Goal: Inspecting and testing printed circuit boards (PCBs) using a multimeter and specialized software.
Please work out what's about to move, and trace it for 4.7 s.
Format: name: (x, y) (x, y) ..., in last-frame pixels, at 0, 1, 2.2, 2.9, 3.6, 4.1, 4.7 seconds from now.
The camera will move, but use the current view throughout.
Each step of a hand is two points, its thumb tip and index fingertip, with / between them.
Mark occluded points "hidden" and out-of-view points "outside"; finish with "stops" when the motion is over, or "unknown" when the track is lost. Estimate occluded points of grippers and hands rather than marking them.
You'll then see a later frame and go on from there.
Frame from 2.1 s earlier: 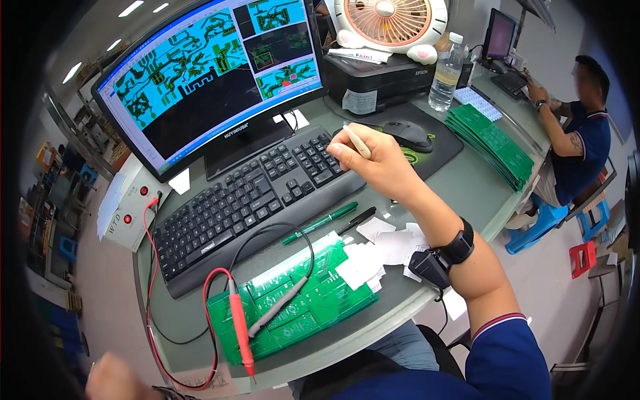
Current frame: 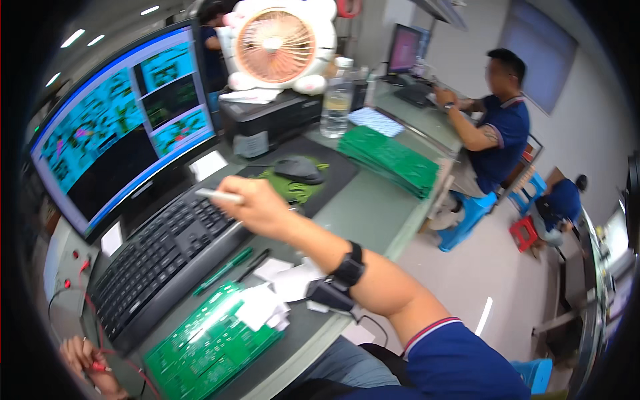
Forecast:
red test probe: (98, 366) (77, 329) (77, 333) (79, 341) stops
gray test probe: hidden (71, 328) (71, 329) (73, 342) stops
white-handled craft knife: (220, 196) (277, 170) (273, 210) (248, 212) (253, 185) (273, 188) (271, 193)
right hand: (220, 202)/(226, 201) (248, 160)/(237, 183) (226, 182)/(225, 194) (225, 203)/(226, 200) (228, 176)/(231, 171) (238, 175)/(238, 175) (236, 180)/(237, 178)

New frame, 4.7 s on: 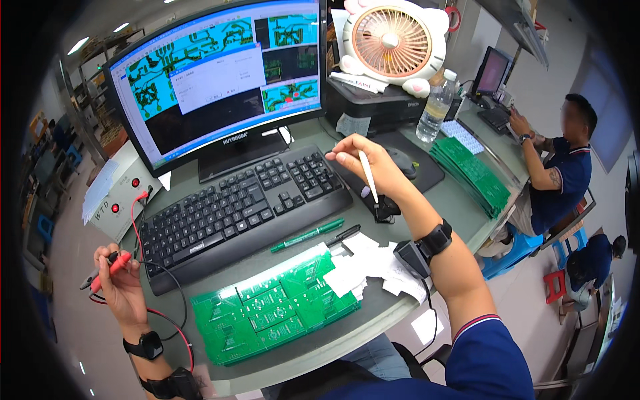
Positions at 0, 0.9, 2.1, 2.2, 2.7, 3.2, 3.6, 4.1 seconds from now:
red test probe: (111, 270) (120, 274) (170, 282) (166, 283) (155, 278) (140, 323) (183, 327) (200, 344)
gray test probe: (101, 269) (105, 270) (161, 271) (157, 273) (147, 267) (125, 302) (176, 303) (197, 323)
white-handled craft knife: (368, 175) (321, 182) (324, 309) (328, 305) (363, 291) (291, 320) (327, 234) (337, 260)
green circuit board: (272, 305) (272, 305) (268, 315) (269, 314) (282, 302) (199, 274) (244, 307) (257, 320)
left hand: (102, 258)/(104, 247) (110, 256)/(118, 249) (161, 263)/(195, 260) (155, 261)/(190, 258) (144, 258)/(183, 256) (105, 285)/(154, 312) (196, 319)/(217, 336) (226, 342)/(238, 356)
right hand: (339, 155)/(338, 153) (298, 169)/(302, 166) (324, 332)/(283, 289) (329, 329)/(287, 290) (346, 329)/(315, 275) (246, 333)/(219, 287) (272, 235)/(271, 230) (299, 262)/(288, 263)

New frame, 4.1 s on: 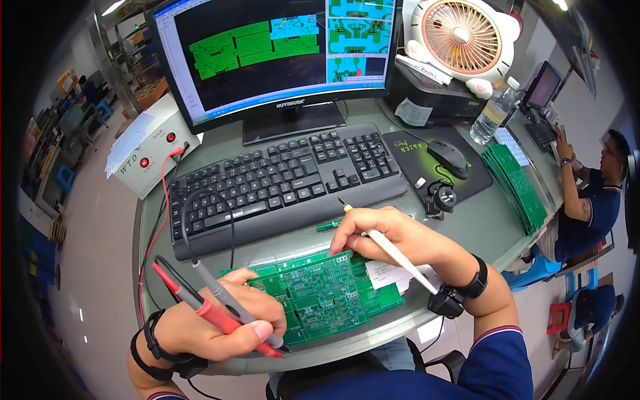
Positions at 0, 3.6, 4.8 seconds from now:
red test probe: (232, 326) (256, 322) (230, 316)
white-handled craft knife: (392, 250) hidden (457, 166)
green circuit board: (295, 302) (286, 325) (296, 304)
left hand: (266, 329)/(271, 341) (277, 322)/(269, 332) (258, 317)/(280, 330)
right hand: (352, 247)/(340, 246) (578, 99)/(572, 66) (442, 169)/(444, 149)

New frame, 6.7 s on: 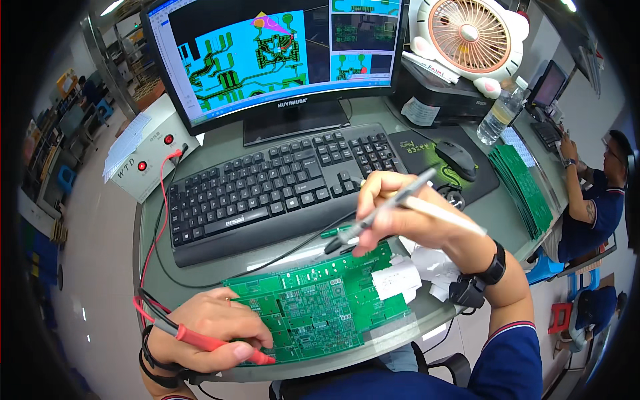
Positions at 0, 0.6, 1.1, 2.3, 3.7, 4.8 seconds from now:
red test probe: (220, 347) (241, 324) (213, 308) (273, 287) (277, 297) (277, 297)
gray test probe: (385, 209) (390, 231) (388, 229) (387, 232) (392, 229) (388, 226)
white-handled craft knife: (430, 209) (400, 251) (406, 249) (401, 252) stops
left hand: (247, 351)/(264, 346) (275, 325)/(284, 326) (220, 286)/(255, 311) (310, 289)/(297, 277) (315, 292)/(297, 278) (314, 297)/(295, 285)
right hand: (372, 219)/(373, 215) (352, 279)/(364, 260) (352, 267)/(367, 253) (351, 272)/(366, 258) (351, 264)/(365, 252) (348, 265)/(363, 252)

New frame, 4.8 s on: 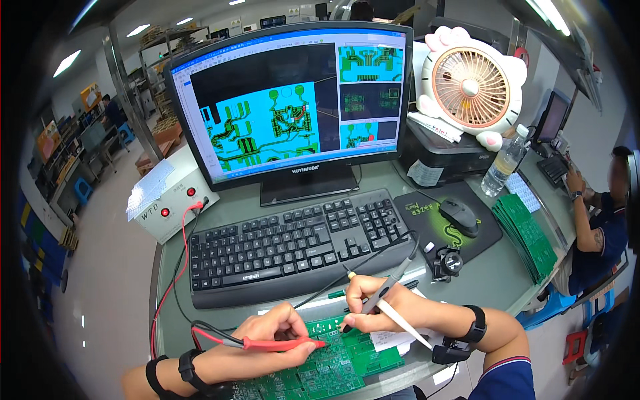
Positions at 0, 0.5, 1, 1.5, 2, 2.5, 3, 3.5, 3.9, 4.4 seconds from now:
red test probe: (282, 345) (271, 338) (285, 340) (287, 345) (288, 346) (287, 346) (273, 337) (275, 336) (276, 340) (276, 344)

